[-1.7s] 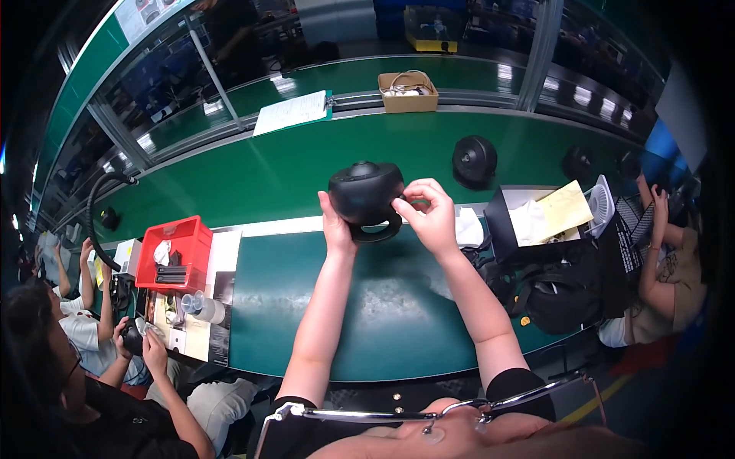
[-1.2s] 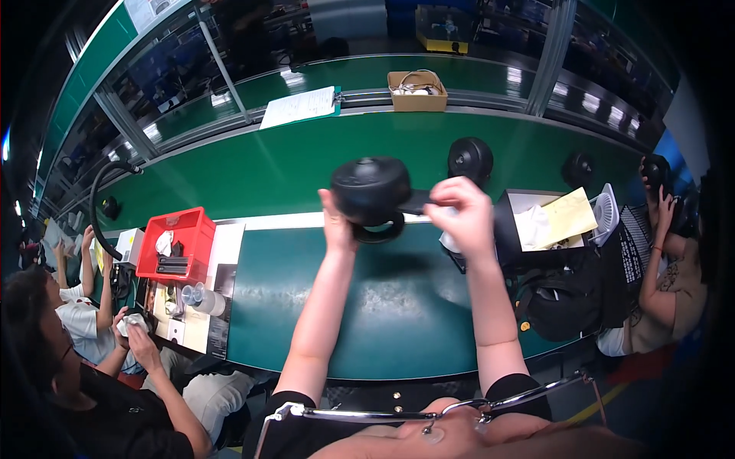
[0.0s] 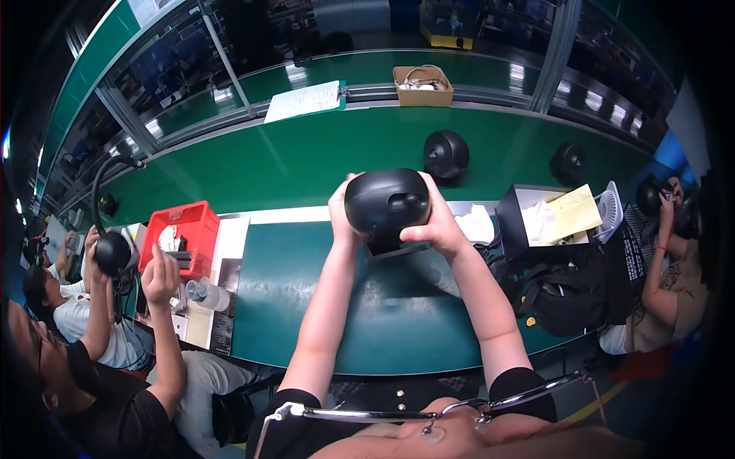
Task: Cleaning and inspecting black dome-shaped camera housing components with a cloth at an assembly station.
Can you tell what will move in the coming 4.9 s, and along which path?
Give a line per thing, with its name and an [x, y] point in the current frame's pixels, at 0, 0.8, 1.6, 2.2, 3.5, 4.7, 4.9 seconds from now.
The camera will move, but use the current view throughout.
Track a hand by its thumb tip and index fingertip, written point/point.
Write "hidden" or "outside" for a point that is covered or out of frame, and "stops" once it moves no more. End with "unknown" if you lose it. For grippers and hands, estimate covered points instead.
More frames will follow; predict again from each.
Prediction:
black dome camera housing: [387, 209] [420, 189] [420, 200] [394, 207] [413, 199] [391, 177] [413, 152]
black dome camera housing: [446, 155] [446, 155] [446, 155] [446, 155] [446, 155] [446, 155] [308, 159]
left hand: [355, 178]/[367, 180] [380, 197]/[365, 163] [428, 254]/[394, 166] [362, 187]/[372, 193] [399, 216]/[369, 216] [345, 183]/[338, 157] [325, 160]/[287, 159]
right hand: [399, 240]/[405, 174] [466, 173]/[417, 161] [457, 175]/[406, 170] [432, 175]/[389, 183] [453, 170]/[418, 170] [416, 179]/[421, 157] [427, 150]/[437, 151]

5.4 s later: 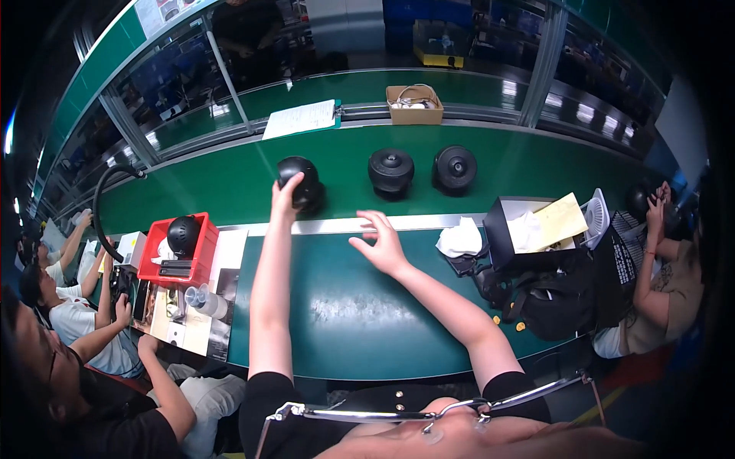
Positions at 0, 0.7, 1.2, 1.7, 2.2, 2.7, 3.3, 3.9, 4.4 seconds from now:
black dome camera housing: [299, 182] [390, 221] [366, 210] [350, 207] [374, 208] [391, 212] [376, 215] [384, 203] [389, 199]
left hand: [302, 175]/[293, 173] [339, 196]/[353, 192] [305, 194]/[334, 191] [294, 196]/[324, 186] [319, 196]/[350, 186] [381, 234]/[354, 181] [365, 210]/[349, 189] [401, 242]/[352, 170] [395, 240]/[353, 182]
right hand: [352, 242]/[361, 211] [410, 193]/[386, 204] [408, 216]/[411, 212] [434, 215]/[437, 212] [400, 227]/[400, 205] [382, 251]/[397, 188] [406, 202]/[402, 195] [411, 230]/[395, 188] [395, 232]/[410, 176]

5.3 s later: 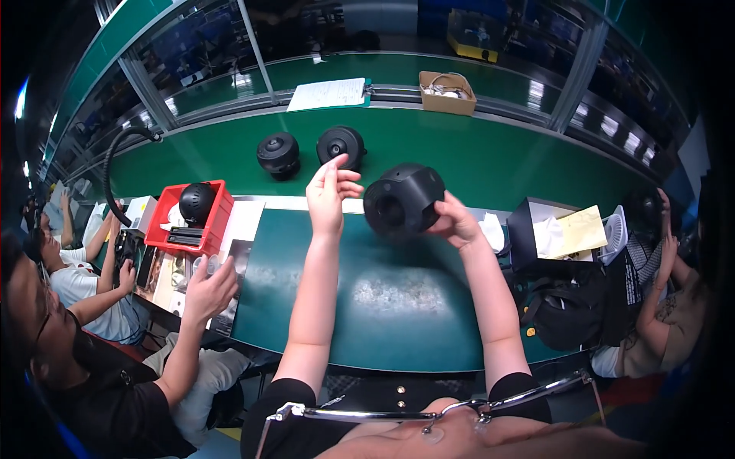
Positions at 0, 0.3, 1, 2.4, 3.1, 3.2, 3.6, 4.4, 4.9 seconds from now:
black dome camera housing: [403, 202] [441, 165] [499, 171] [506, 168] [499, 168] stops
black dome camera housing: [340, 147] [340, 147] [339, 171] [351, 192] [368, 194] [371, 194] [393, 193] [373, 184] [396, 189]
white cleaning cloth: [493, 232] [493, 232] [493, 232] [436, 192] [441, 237] stops
left hand: [333, 164]/[347, 160] [352, 174]/[344, 163] [351, 182]/[308, 146] [428, 191]/[422, 188] [345, 188]/[346, 182] [349, 187]/[350, 180] [354, 172]/[365, 166] [330, 168]/[360, 161] [346, 172]/[377, 166]
right hand: [437, 203]/[425, 178] [458, 174]/[462, 153] [505, 178]/[497, 166] [512, 172]/[496, 159] [420, 199]/[431, 163] [385, 208]/[402, 170] [430, 174]/[414, 175] [478, 208]/[486, 200] [432, 195]/[436, 189]

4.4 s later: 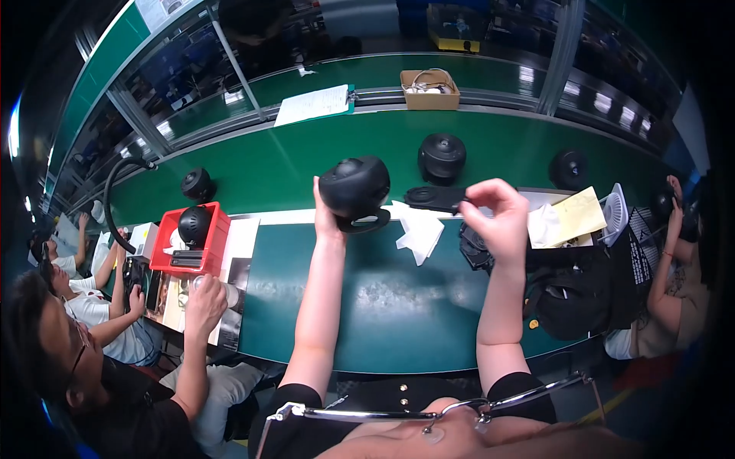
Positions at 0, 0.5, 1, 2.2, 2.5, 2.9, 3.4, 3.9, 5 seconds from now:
black dome camera housing: [355, 193] [374, 196] [391, 196] [403, 184] [420, 176] [423, 170] [397, 190] [396, 190] [402, 156]
white cleaning cloth: [418, 232] [418, 232] [418, 232] [418, 232] [422, 234] [369, 190] [351, 187] [381, 261] [381, 261]
left hand: [313, 181]/[342, 171] [329, 184]/[359, 174] [358, 188]/[365, 167] [406, 235]/[362, 160] [416, 236]/[418, 224] [370, 196]/[369, 194] [356, 195]/[355, 188] [393, 200]/[384, 178] [390, 217]/[387, 206]
right hand: [458, 205]/[465, 196] [412, 197]/[415, 190] [400, 226]/[415, 162] [413, 218]/[438, 158] [428, 204]/[451, 156] [422, 198]/[449, 154] [425, 197]/[421, 171] [431, 193]/[422, 170] [418, 161]/[415, 138]

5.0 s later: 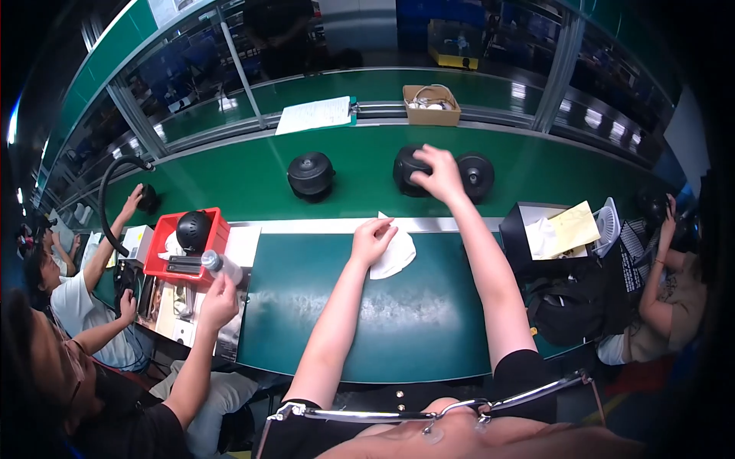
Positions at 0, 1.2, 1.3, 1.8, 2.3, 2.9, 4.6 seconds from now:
black dome camera housing: [413, 170] [397, 168] stops
black dome camera housing: [474, 178] [383, 210] [390, 211] [390, 213] [410, 222] [418, 213] [414, 215]
left hand: [394, 229]/[390, 219] [336, 198]/[363, 190] [337, 197]/[364, 189] [343, 199]/[371, 189] [413, 221]/[386, 186] [419, 216]/[386, 179] [378, 201]/[380, 186]
right hand: [423, 175]/[421, 153] [416, 218]/[418, 214] [423, 220]/[428, 219] [424, 223]/[427, 216] [412, 247]/[427, 188] [419, 240]/[434, 181] [442, 215]/[421, 194]

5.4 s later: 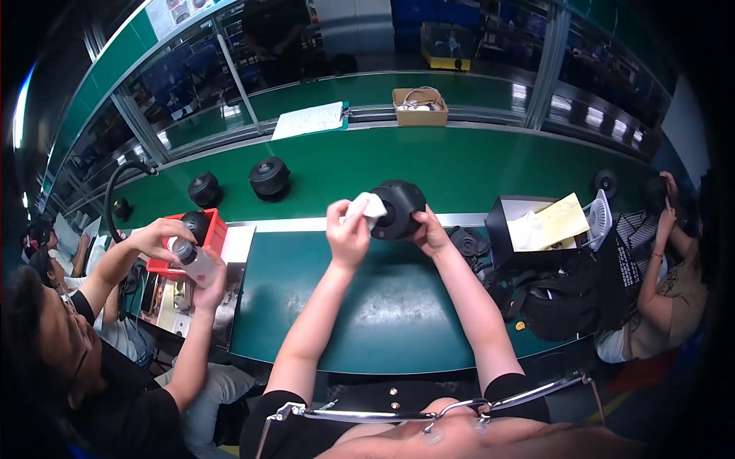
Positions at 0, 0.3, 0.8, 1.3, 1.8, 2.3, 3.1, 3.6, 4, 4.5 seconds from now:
black dome camera housing: [396, 210] [396, 208] [401, 203] [404, 205] [400, 219] [413, 195] [403, 202] [394, 204] [402, 195] [394, 204]
white cleaning cloth: [366, 208] [374, 193] [378, 222] [344, 256] stops
left hand: [359, 215]/[365, 201] [372, 207]/[373, 192] [376, 239]/[386, 232] [417, 230]/[385, 189] [376, 188]/[389, 198] [423, 225]/[374, 171] [415, 227]/[379, 170] [352, 200]/[347, 178] [389, 225]/[371, 185] [386, 222]/[369, 188]
right hand: [416, 210]/[407, 192] [412, 210]/[406, 191] [422, 203]/[415, 188] [423, 210]/[412, 188] [425, 214]/[406, 198] [420, 217]/[419, 192] [392, 246]/[397, 202] [431, 203]/[398, 194] [441, 197]/[403, 187] [429, 209]/[395, 204]

